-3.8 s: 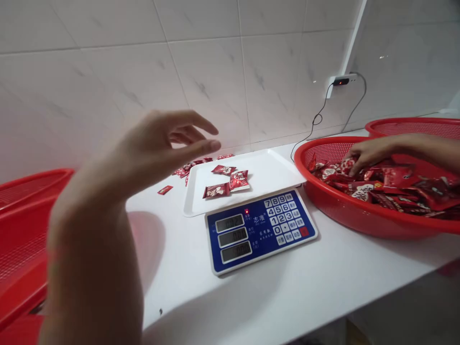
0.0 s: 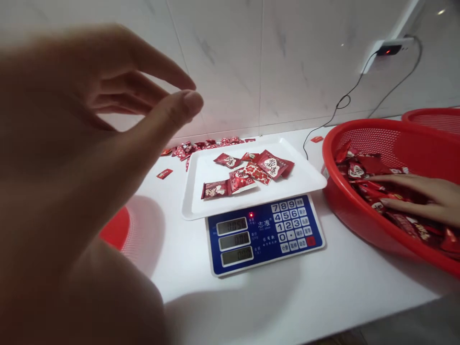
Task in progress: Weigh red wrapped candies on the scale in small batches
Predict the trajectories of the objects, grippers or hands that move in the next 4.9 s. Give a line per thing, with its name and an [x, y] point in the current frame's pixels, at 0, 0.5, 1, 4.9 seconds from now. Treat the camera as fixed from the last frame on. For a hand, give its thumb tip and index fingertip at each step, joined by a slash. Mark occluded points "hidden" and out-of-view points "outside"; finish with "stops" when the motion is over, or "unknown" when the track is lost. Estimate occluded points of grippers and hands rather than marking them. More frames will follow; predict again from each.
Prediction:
dark red oblong candy packet: [216, 190] [216, 190] [216, 190] [277, 152]
right hand: [379, 199]/[365, 183] [378, 188]/[359, 186] [397, 168]/[371, 165] [347, 267]/[321, 242]

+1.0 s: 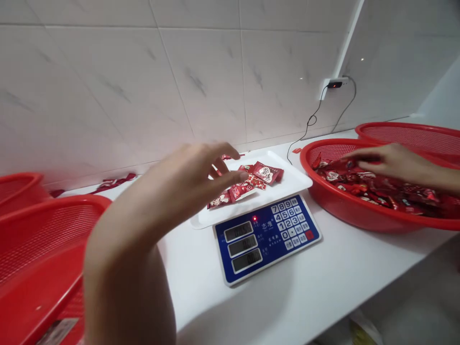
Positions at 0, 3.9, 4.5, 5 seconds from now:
dark red oblong candy packet: [219, 200] [274, 151] [357, 143] hidden
left hand: [249, 173]/[243, 166] [288, 166]/[276, 147] [282, 171]/[278, 151] [258, 186]/[239, 138]
right hand: [357, 161]/[340, 161] [336, 225]/[316, 215] [369, 142]/[334, 154] [304, 168]/[289, 150]

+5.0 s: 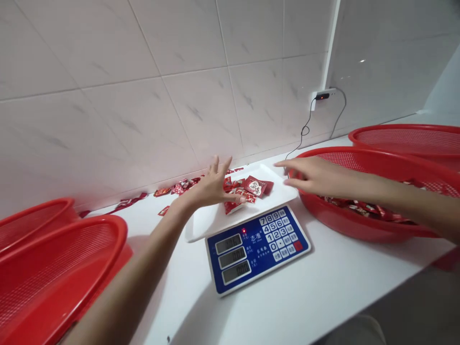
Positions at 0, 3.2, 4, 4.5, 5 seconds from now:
small maroon candy packet: hidden hidden [268, 161] [250, 192] [250, 192]
left hand: [245, 202]/[229, 158] [176, 193]/[167, 172] [179, 193]/[174, 180] unknown
right hand: [283, 183]/[271, 166] [325, 191]/[309, 176] [269, 160]/[267, 155] [272, 144]/[268, 142] [277, 150]/[268, 149]

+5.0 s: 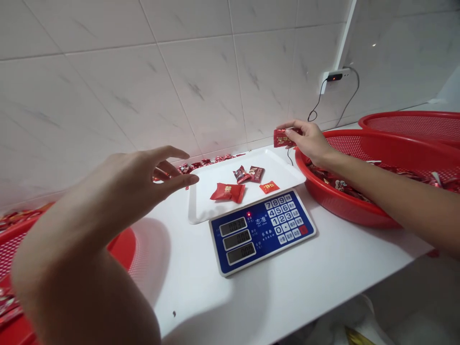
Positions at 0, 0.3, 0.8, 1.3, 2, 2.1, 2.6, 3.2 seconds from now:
red oblong candy with gold lettering: [285, 137] [261, 150] [238, 185] stops
bunch of dark red candy packets: hidden hidden hidden hidden [254, 146] [239, 155] [249, 111] [223, 144]
left hand: [194, 175]/[187, 163] [191, 177]/[184, 163] [190, 177]/[184, 161] [203, 178]/[198, 166] [237, 161]/[228, 157] [231, 166]/[222, 161] [213, 159]/[206, 154] [230, 156]/[227, 162]
right hand: [285, 131]/[276, 130] [262, 153]/[250, 137] [335, 173]/[324, 168] [333, 177]/[327, 163] [245, 142]/[243, 137] [232, 153]/[230, 149] [236, 110]/[238, 104] [208, 143]/[209, 135]

